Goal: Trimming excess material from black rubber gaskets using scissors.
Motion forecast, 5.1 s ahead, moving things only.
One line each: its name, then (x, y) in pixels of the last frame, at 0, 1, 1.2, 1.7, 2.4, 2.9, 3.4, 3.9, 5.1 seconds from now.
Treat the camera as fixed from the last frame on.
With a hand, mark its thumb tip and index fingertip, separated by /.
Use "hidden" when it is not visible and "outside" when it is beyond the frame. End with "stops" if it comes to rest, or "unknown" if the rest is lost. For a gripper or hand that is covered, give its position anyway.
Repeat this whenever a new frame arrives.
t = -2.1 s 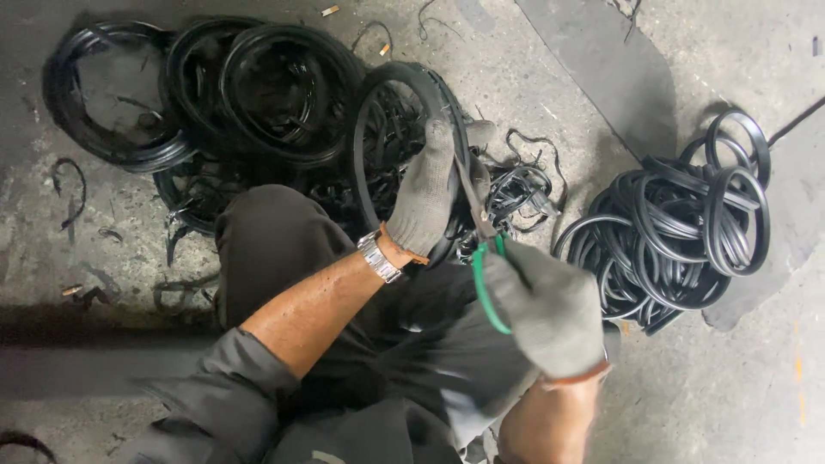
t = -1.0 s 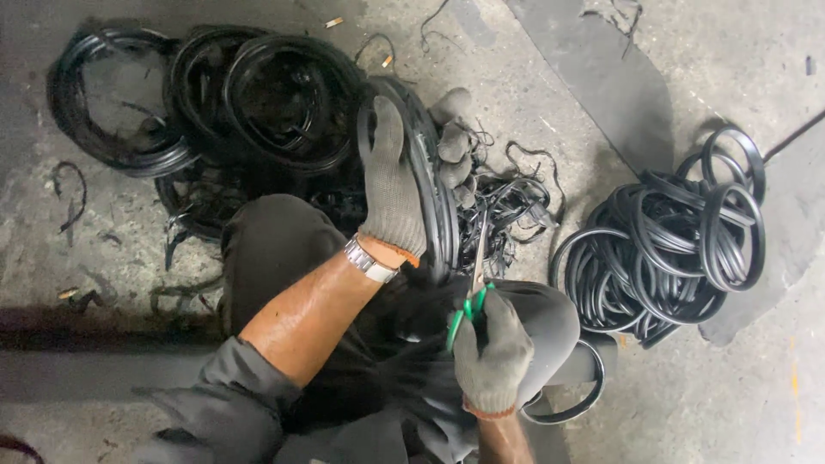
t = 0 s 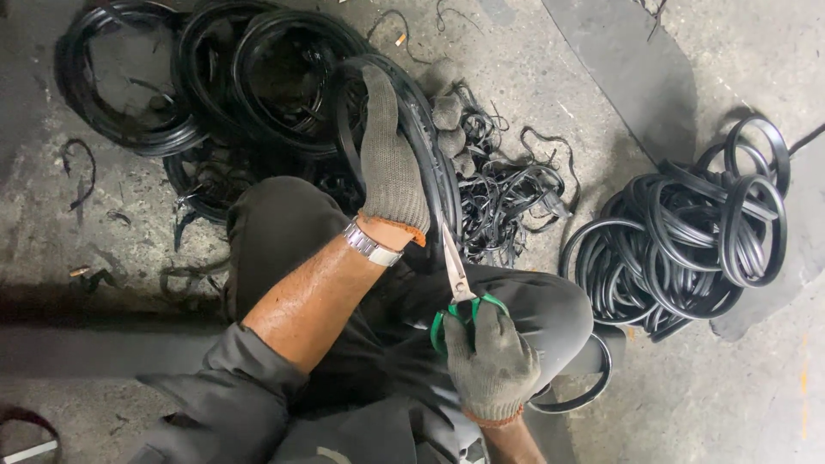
green-handled scissors: (460, 290) (463, 284) (457, 297) (456, 280) (473, 242) (510, 285) (460, 281) (464, 275) (468, 259)
left hand: (368, 78)/(447, 72) (373, 95)/(446, 97) (369, 94)/(445, 94) (378, 100)/(447, 97) (407, 113)/(479, 126) (398, 106)/(471, 122) (396, 105)/(461, 123) (399, 109)/(454, 125) (407, 112)/(474, 122)
right hand: (446, 314)/(483, 297) (457, 313)/(472, 293) (452, 326)/(479, 305) (444, 309)/(478, 294) (475, 274)/(490, 264) (511, 313)/(521, 292) (448, 311)/(483, 293) (450, 302)/(482, 289) (454, 292)/(488, 282)

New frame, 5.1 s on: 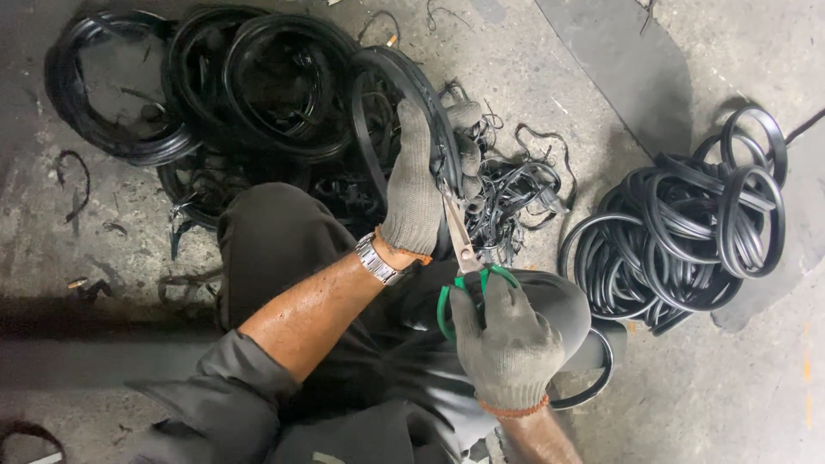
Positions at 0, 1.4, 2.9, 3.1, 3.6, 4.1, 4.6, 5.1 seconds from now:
green-handled scissors: (467, 256) (489, 222) (459, 284) (459, 281) (463, 261) (579, 253) (499, 285) (484, 286)
black rubber ring gasket: (406, 152) (430, 150) (389, 149) (386, 151) (392, 154) (420, 162) (415, 160) (410, 154)
left hand: (404, 109)/(472, 119) (443, 138)/(488, 144) (359, 120)/(430, 111) (364, 111)/(434, 99) (384, 100)/(463, 95) (402, 114)/(477, 121) (401, 115)/(487, 124) (398, 111)/(479, 118)
right hand: (453, 290)/(488, 279) (456, 263)/(481, 240) (446, 316)/(482, 296) (446, 309)/(481, 295) (451, 297)/(483, 284) (575, 291)/(523, 280) (517, 306)/(510, 294) (476, 322)/(491, 310)

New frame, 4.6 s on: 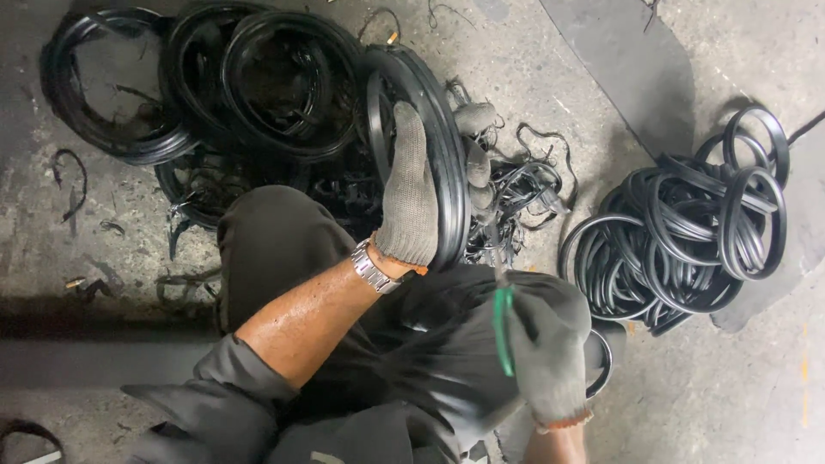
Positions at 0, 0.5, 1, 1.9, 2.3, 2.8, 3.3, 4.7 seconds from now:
green-handled scissors: (500, 284) (485, 285) (469, 273) (466, 266) (466, 262) (472, 245) (540, 223) (461, 283)
black rubber ring gasket: (415, 157) (411, 151) (412, 150) (411, 152) (412, 150) (415, 146) (433, 152) (403, 151)
left hand: (401, 111)/(490, 120) (398, 106)/(482, 114) (416, 127)/(466, 120) (407, 109)/(481, 115) (411, 110)/(481, 117) (426, 117)/(493, 129) (436, 135)/(511, 150) (361, 91)/(467, 81)
right hand: (518, 306)/(511, 293) (477, 322)/(492, 310) (458, 308)/(491, 288) (452, 301)/(485, 290) (452, 297)/(489, 282) (462, 282)/(495, 273) (506, 247)/(522, 227) (449, 315)/(486, 296)

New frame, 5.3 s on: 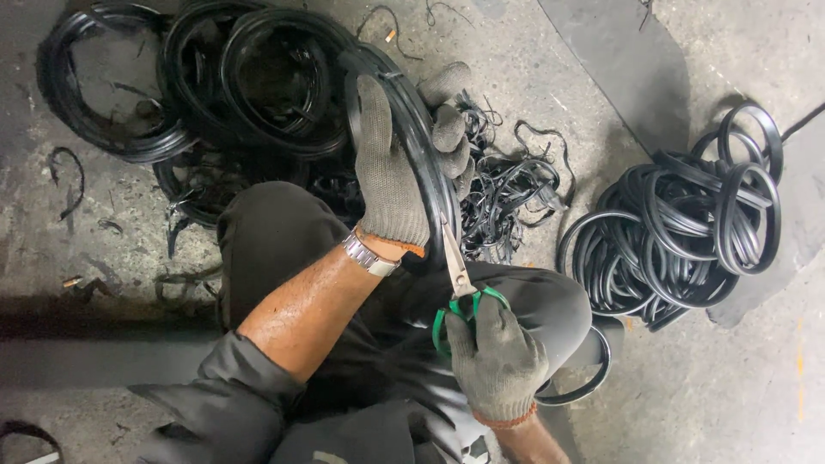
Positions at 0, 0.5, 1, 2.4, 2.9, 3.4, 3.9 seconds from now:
green-handled scissors: (462, 282) (463, 290) (461, 279) (468, 281) (464, 276) (463, 272) (463, 264)
left hand: (364, 91)/(460, 78) (360, 92)/(463, 83) (365, 90)/(459, 84) (366, 97)/(467, 92) (376, 96)/(468, 95) (386, 101)/(473, 95) (394, 105)/(474, 101)

